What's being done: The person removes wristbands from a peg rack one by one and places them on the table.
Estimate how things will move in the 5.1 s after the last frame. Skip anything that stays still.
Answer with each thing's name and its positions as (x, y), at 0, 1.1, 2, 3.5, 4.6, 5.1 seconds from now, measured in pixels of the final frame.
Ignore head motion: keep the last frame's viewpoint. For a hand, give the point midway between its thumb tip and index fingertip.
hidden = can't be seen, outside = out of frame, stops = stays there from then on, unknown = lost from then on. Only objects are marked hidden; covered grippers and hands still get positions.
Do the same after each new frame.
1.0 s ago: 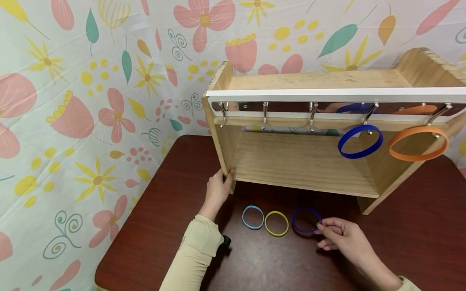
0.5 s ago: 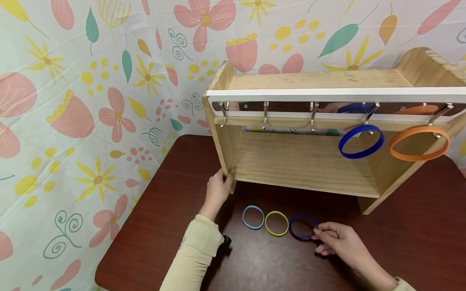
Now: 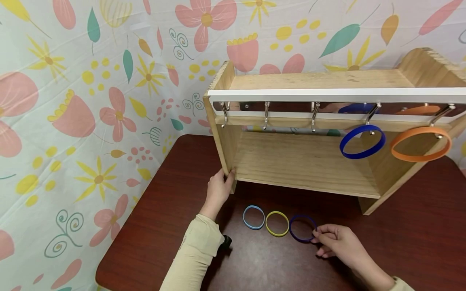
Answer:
right hand: (320, 234) (322, 238) (325, 234) (331, 223) (346, 195) (359, 176)

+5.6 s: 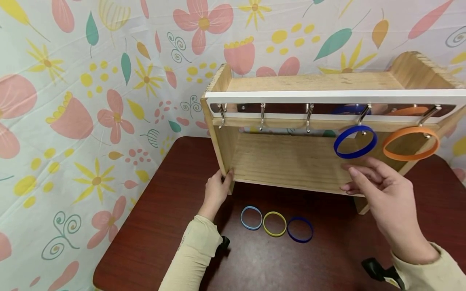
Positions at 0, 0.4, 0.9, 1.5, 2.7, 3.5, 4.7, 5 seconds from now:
dark blue wristband: (355, 142) (355, 142) (354, 143) (355, 144) (355, 160) (349, 173) (340, 196) (339, 201)
right hand: (359, 165) (362, 158) (366, 158) (371, 157) (373, 174) (367, 186) (360, 208) (358, 212)

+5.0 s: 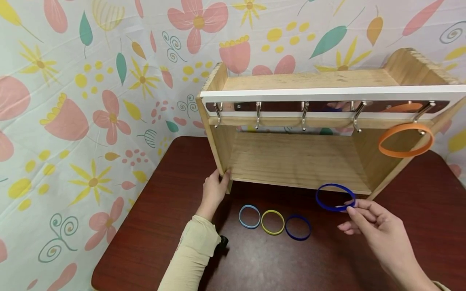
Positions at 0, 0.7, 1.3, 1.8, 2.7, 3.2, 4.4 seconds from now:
dark blue wristband: (336, 198) (334, 205) (333, 213) (332, 219) (328, 228) (326, 232) (326, 234)
right hand: (354, 209) (354, 215) (352, 222) (351, 226) (347, 234) (345, 238) (344, 241)

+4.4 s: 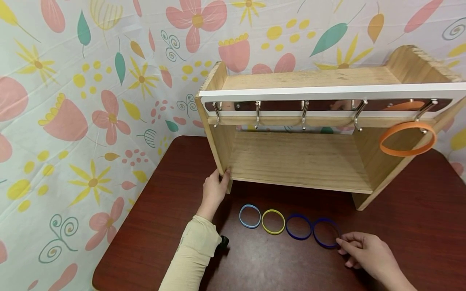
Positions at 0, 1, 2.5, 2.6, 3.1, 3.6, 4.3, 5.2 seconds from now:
right hand: (345, 240) (349, 238) (370, 201) (372, 198) (386, 186) (394, 174) (406, 161) (416, 157)

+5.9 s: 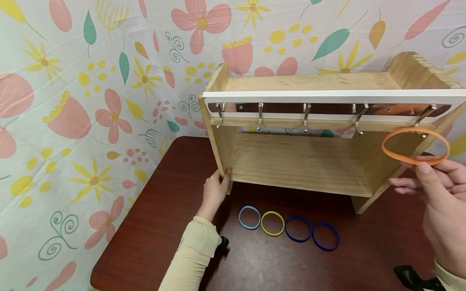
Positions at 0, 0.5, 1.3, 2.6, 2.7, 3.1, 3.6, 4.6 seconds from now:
orange wristband: (416, 146) (424, 147) (415, 158) (384, 189) (383, 190) (376, 198) (373, 205) (368, 220)
right hand: (426, 160) (432, 160) (428, 173) (398, 202) (396, 204) (391, 211) (388, 218) (387, 233)

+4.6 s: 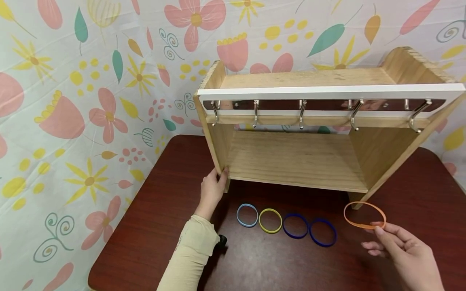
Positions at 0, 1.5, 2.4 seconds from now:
orange wristband: (365, 215) (354, 235) (353, 240)
right hand: (383, 228) (371, 246) (370, 250)

